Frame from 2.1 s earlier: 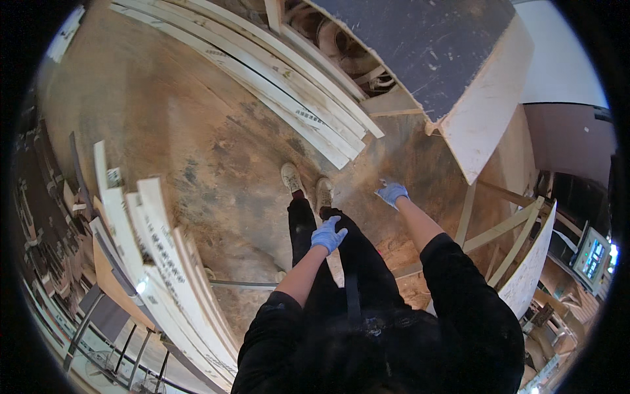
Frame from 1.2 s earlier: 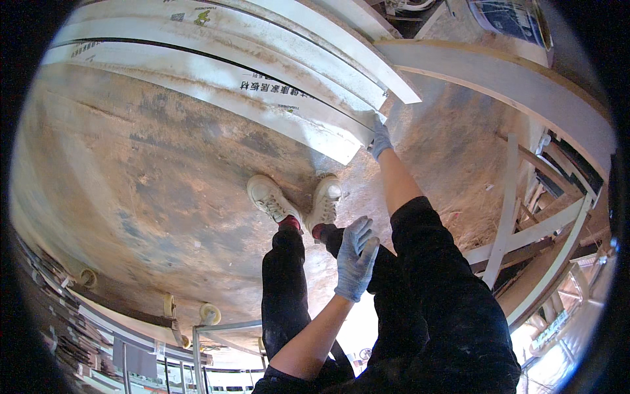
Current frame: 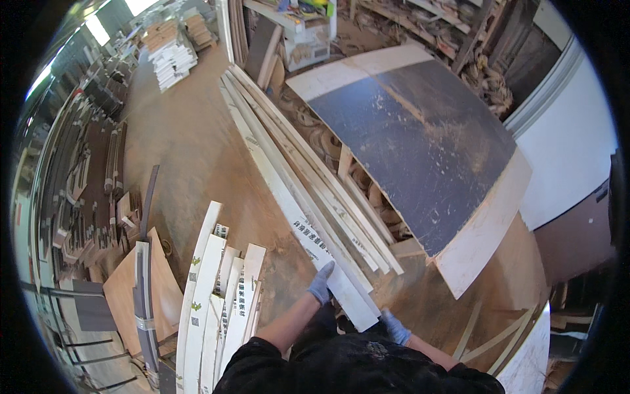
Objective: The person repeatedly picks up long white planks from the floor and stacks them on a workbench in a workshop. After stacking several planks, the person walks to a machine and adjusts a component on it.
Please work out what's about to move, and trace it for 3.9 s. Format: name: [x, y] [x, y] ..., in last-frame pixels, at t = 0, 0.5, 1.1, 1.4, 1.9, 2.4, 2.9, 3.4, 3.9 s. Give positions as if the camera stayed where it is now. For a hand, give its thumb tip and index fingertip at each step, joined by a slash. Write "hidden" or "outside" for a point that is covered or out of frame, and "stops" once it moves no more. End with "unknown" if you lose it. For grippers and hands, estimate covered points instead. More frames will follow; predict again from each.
bundle of long white planks with black print: [290, 202] [315, 201] [361, 269] [370, 288] [333, 274] [282, 327] [281, 384] outside outside
left hand: [331, 263]/[339, 263] [411, 293]/[414, 294] [341, 249]/[361, 249] [366, 273]/[386, 271] [342, 284]/[365, 268] [309, 338]/[328, 310] [302, 392]/[306, 361] outside outside
right hand: [383, 307]/[367, 314] [347, 236]/[350, 231] outside/[481, 384] outside [485, 359]/[496, 346] [505, 286]/[507, 264] [459, 231]/[446, 207] [346, 269]/[328, 243] [208, 335]/[201, 319]

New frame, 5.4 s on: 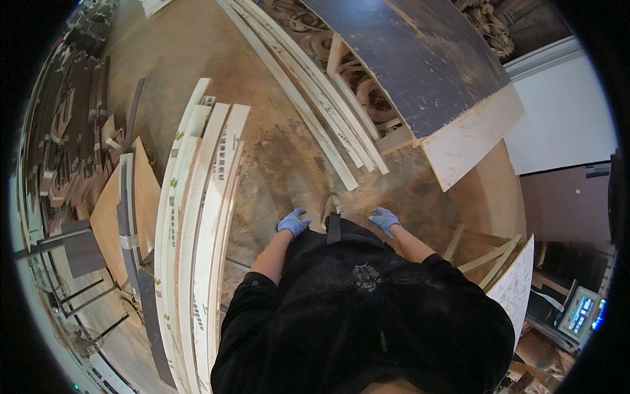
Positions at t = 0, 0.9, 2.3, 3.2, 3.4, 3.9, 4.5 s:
bundle of long white planks with green logos: [313, 87] [313, 87] [343, 105] [325, 106] [325, 98] [326, 67] [305, 54]
left hand: [309, 220]/[303, 212] [346, 217]/[343, 214] [360, 200]/[359, 194] [341, 182]/[335, 181] [326, 166]/[323, 168] [335, 163]/[337, 170] [330, 179]/[340, 166]
right hand: [368, 218]/[372, 213] [370, 173]/[381, 164] [361, 173]/[372, 168] [343, 167]/[350, 156] [348, 182]/[356, 170] [392, 230]/[391, 231] [392, 222]/[385, 214]

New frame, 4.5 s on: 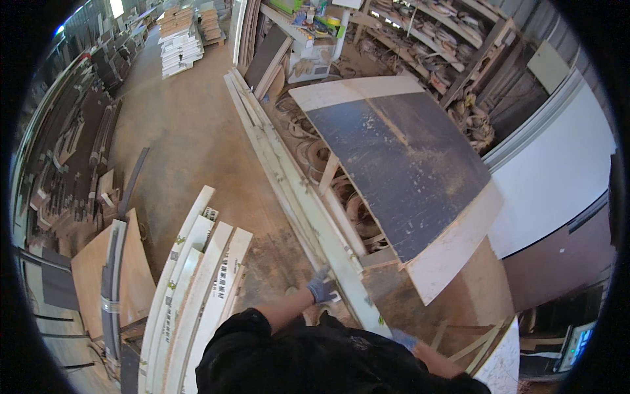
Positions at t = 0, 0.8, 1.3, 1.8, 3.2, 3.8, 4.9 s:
bundle of long white planks with green logos: [315, 219] [324, 228] [249, 283] [234, 362] [202, 370] [202, 354] [206, 393]
left hand: [320, 301]/[329, 289] [333, 256]/[353, 248] [276, 323]/[294, 299] [259, 388]/[257, 359] outside outside outside/[186, 392]
right hand: [377, 342]/[371, 334] [435, 349]/[431, 345] [430, 308]/[424, 307] [382, 291]/[379, 276] [202, 344]/[184, 333] [187, 325]/[177, 309] [220, 334]/[203, 322]

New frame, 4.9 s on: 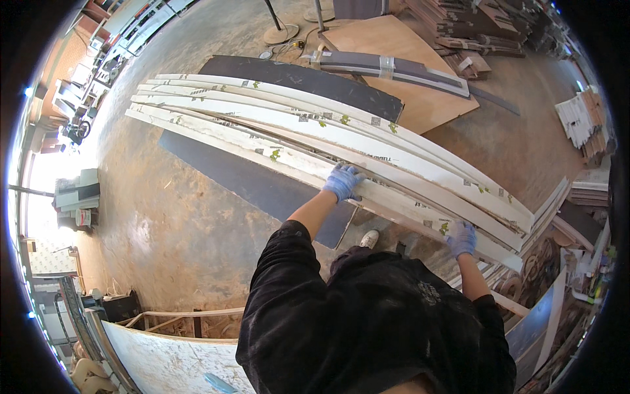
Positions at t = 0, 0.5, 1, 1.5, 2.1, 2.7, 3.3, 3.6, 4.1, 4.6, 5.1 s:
bundle of long white planks with green logos: [313, 172] [310, 164] [313, 170] [371, 170] [371, 170] hidden hidden hidden hidden hidden hidden
pair of long white planks with black print: hidden hidden hidden [485, 269] [485, 269] [485, 269] [469, 288] [472, 286] [469, 276] [482, 285] [511, 308]
left hand: [359, 198]/[362, 175] [358, 196]/[364, 166] [354, 195]/[364, 163] [397, 269]/[412, 260] [418, 318]/[419, 311] [401, 316]/[402, 312] [414, 317]/[418, 314] [416, 318]/[418, 312] [429, 306]/[430, 298] [425, 297]/[423, 289] [487, 293]/[482, 292]
right hand: [446, 238]/[457, 221] [444, 186]/[459, 171] [434, 211]/[446, 197] [416, 308]/[418, 309] [410, 342]/[408, 342] [412, 319]/[414, 323] [424, 303]/[429, 310] [425, 302]/[430, 307] [424, 287]/[433, 296] [435, 300]/[443, 303] [410, 368]/[427, 369]

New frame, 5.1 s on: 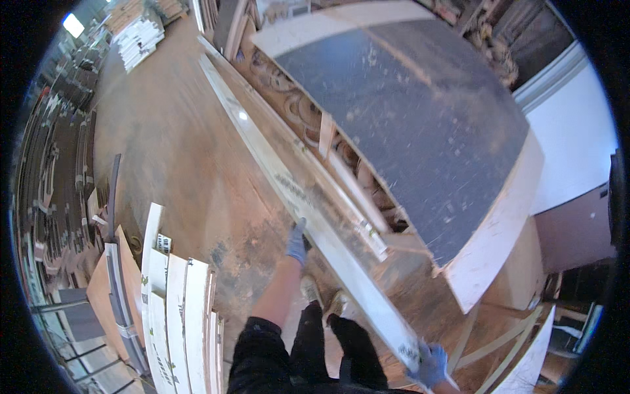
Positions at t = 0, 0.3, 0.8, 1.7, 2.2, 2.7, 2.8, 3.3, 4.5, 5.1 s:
pair of long white planks with black print: [300, 207] [316, 240] [327, 243] [342, 213] [258, 248] [223, 352] [220, 378] outside [215, 390] [181, 317]
left hand: [301, 218]/[305, 217] [308, 213]/[321, 218] [386, 310]/[397, 312] [357, 244]/[382, 228] [302, 323]/[319, 296] outside/[261, 377] outside/[252, 391] outside outside outside
right hand: [408, 371]/[421, 338] outside/[478, 386] [373, 304]/[374, 294] [456, 295]/[447, 278] [427, 266]/[415, 255] [355, 318]/[334, 310] [328, 348]/[307, 339] outside/[235, 378] [199, 392]/[178, 386] [257, 380]/[249, 365]

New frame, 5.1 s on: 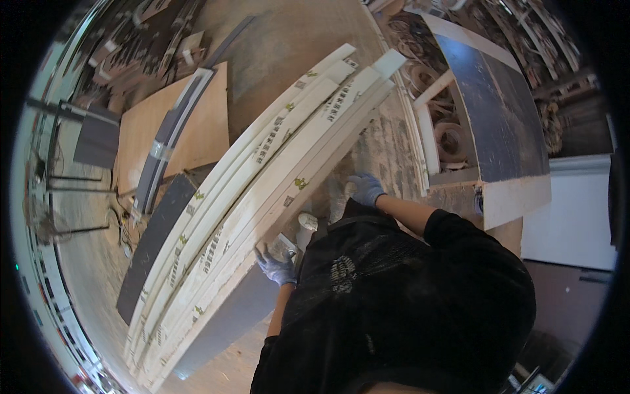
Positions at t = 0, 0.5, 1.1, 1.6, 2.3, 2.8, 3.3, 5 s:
narrow white planks with green logos: [404, 94] [404, 94] [404, 94] [404, 94] [412, 117] [409, 111] [450, 81] [470, 105]
left hand: [287, 250]/[265, 243] [338, 201]/[330, 193] [405, 183]/[399, 179] [393, 174]/[388, 167] [388, 171]/[383, 163] [385, 171]/[381, 163] [411, 147]/[406, 156] [464, 116]/[471, 125]
right hand: [350, 193]/[349, 178] [421, 204]/[422, 198] [438, 216]/[437, 218] [429, 193]/[432, 192] [411, 162]/[424, 157] [406, 163]/[413, 161] [445, 184]/[452, 183] [501, 164]/[494, 166]

